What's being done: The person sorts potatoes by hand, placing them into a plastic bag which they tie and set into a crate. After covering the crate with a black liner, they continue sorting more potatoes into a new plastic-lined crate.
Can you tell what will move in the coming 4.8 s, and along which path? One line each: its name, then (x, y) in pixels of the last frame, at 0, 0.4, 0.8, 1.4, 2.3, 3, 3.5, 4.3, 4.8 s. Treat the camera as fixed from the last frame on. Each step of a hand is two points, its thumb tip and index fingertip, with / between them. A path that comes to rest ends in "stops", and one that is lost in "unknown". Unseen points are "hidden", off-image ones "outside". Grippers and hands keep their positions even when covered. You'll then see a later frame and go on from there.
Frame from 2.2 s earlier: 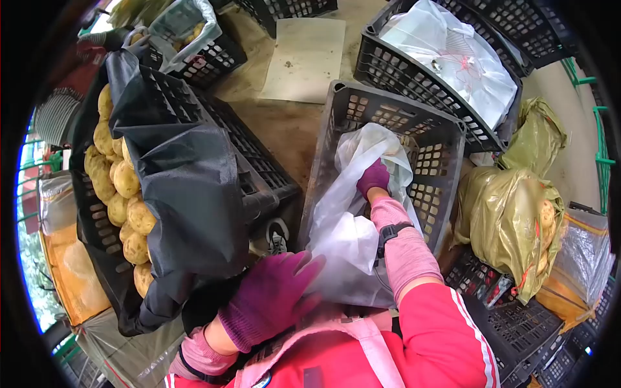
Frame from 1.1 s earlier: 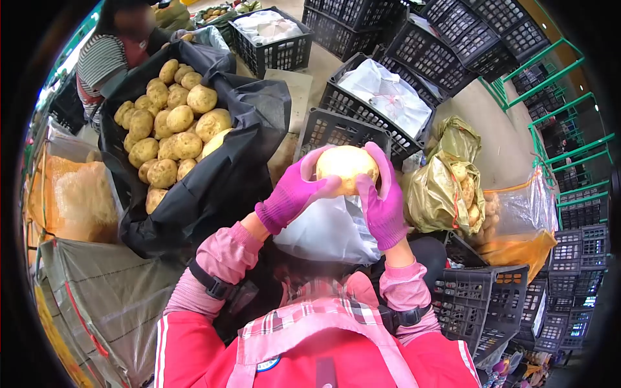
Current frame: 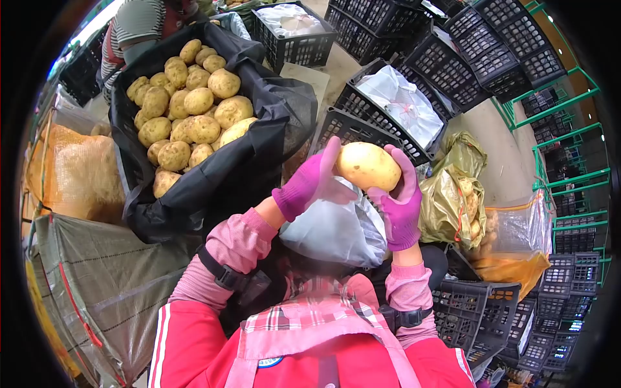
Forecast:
large yellow potato: (367, 167) (370, 168) (361, 168) (198, 125) (160, 123) stops
oval yellow potato: hidden hidden hidden hidden hidden hidden hidden (358, 192) (360, 208)
left hand: (354, 185)/(354, 157) (341, 141)/(364, 140) (342, 153)/(359, 139) (137, 178)/(117, 161) (122, 176)/(112, 170) (111, 192)/(103, 182) (124, 170)/(115, 166) (355, 215)/(337, 161) (365, 234)/(354, 178)
right hand: (375, 188)/(396, 147) (357, 203)/(405, 144) (349, 196)/(384, 147) (190, 161)/(195, 89) (367, 189)/(366, 186) (323, 165)/(328, 160) (319, 178)/(322, 172) (384, 212)/(361, 159) (386, 190)/(362, 176)

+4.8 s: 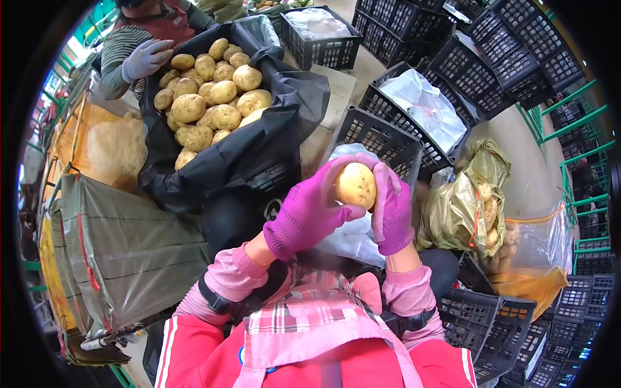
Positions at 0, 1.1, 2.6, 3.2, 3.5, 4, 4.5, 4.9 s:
oval yellow potato: (355, 186) (334, 190) hidden hidden hidden hidden hidden hidden
loose white plastic bag: (351, 233) (351, 233) (351, 233) (351, 233) (351, 233) (340, 202) (358, 196) (363, 210)
left hand: (359, 213)/(351, 158) (321, 178)/(340, 163) (186, 179)/(176, 146) (340, 181)/(350, 162) (331, 168)/(338, 151) (341, 172)/(347, 154) (341, 185)/(350, 162) (360, 212)/(361, 174)
right hand: (378, 167)/(360, 158) (342, 215)/(356, 166) (400, 151)/(404, 140) (351, 171)/(356, 167) (342, 172)/(347, 168) (355, 166)/(359, 162) (362, 179)/(364, 169) (359, 196)/(362, 185)

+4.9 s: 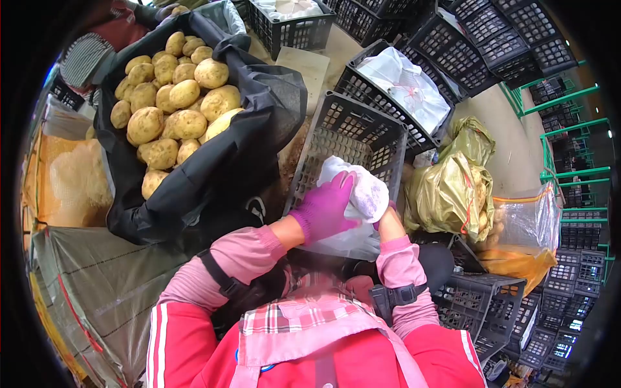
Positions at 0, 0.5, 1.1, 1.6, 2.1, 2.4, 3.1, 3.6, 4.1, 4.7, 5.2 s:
blemished yellow potato: hidden (346, 215) (356, 220) (348, 219) (344, 216) (339, 214) (367, 230) (483, 218) (474, 224) hidden hidden
loose white plastic bag: (351, 209) (330, 218) (333, 225) (333, 225) (333, 225) (333, 225) (333, 225) (333, 225) (333, 225) (330, 210) (321, 205)
left hand: (351, 217)/(349, 175) (314, 189)/(317, 181) (366, 238)/(350, 180) (338, 204)/(338, 180) (322, 202)/(340, 186) (325, 205)/(331, 182) (350, 201)/(352, 199) (345, 210)/(347, 198) (360, 204)/(360, 191) (312, 222)/(310, 214) (322, 148)/(323, 143)
right hand: (346, 194)/(348, 181) (339, 206)/(340, 201) (392, 229)/(361, 190) (339, 245)/(365, 188) (339, 233)/(364, 185) (362, 218)/(365, 187) (373, 239)/(389, 209) (481, 220)/(491, 215) (464, 232)/(468, 229) (357, 221)/(359, 220) (333, 189)/(337, 187)

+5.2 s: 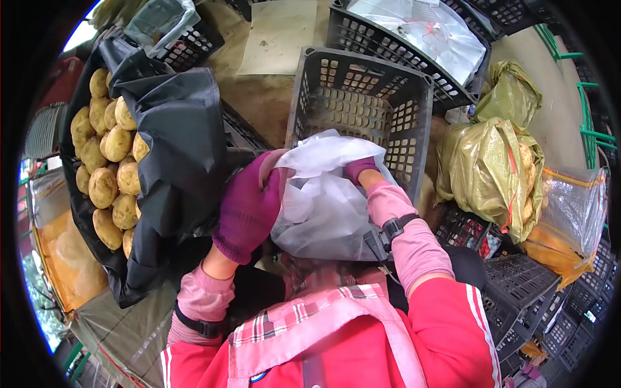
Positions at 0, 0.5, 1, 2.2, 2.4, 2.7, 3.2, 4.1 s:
oval yellow potato: hidden (349, 172) (379, 281) (334, 340) (330, 337) (163, 340) (88, 230) hidden
loose white plastic bag: (325, 199) (329, 197) (329, 252) (329, 252) (329, 252) (329, 252) (329, 252) (337, 221)
left hand: (283, 170)/(288, 156) (291, 160)/(294, 145) (311, 257)/(298, 199) (317, 345)/(332, 303) (330, 357)/(334, 318) (183, 349)/(132, 323) (104, 235)/(69, 220) (134, 252)/(104, 226)
right hand: (344, 166)/(350, 161) (345, 162)/(348, 158) (431, 290)/(370, 227) (359, 366)/(344, 308) (372, 348)/(341, 303) (353, 284)/(346, 247) (375, 260)/(377, 238) (351, 241)/(375, 202)

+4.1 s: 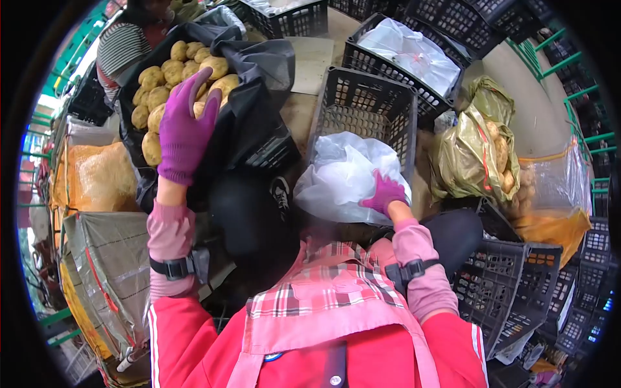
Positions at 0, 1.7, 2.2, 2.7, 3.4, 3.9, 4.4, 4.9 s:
loose white plastic bag: (349, 180) (449, 130) (498, 116) (603, 256) hidden hidden hidden hidden
dark gray plastic crate: (361, 138) (361, 138) (361, 138) (361, 138) (358, 145) (367, 135) (376, 150) (408, 143)
left hand: (226, 102)/(220, 77) (411, 125)/(405, 106) (437, 97)/(451, 102) (548, 193)/(540, 174) (376, 217)/(376, 191) (395, 173)/(388, 162) (367, 106)/(356, 77) (352, 169)/(329, 133)
right hand: (360, 200)/(378, 172) (428, 146)/(427, 132) (499, 202)/(522, 141) (598, 255)/(601, 254) (559, 233)/(560, 237) (603, 180)/(607, 167) (457, 120)/(461, 123) (520, 110)/(506, 104)

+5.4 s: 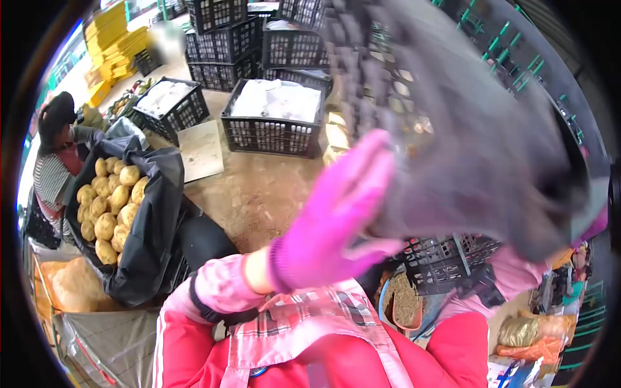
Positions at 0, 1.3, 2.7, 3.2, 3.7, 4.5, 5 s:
dark gray plastic crate: (451, 131) (496, 172) stops
black crate with tied white bag: (276, 113) (269, 111) (255, 178) (263, 197) stops
thin red string: hidden hidden (252, 173) (259, 176) (265, 179) (259, 179) (250, 175)
left hand: (377, 243)/(380, 173) (237, 223)/(234, 204) (218, 234)/(212, 218) (224, 236)/(219, 221) (249, 194)/(240, 181) (246, 186)/(244, 187) (238, 175)/(235, 175)
right hand: (581, 171)/(575, 163) (295, 133)/(301, 116) (264, 234)/(270, 229) (252, 196)/(254, 190) (259, 167)/(261, 171) (265, 168)/(259, 168) (254, 174)/(246, 163)

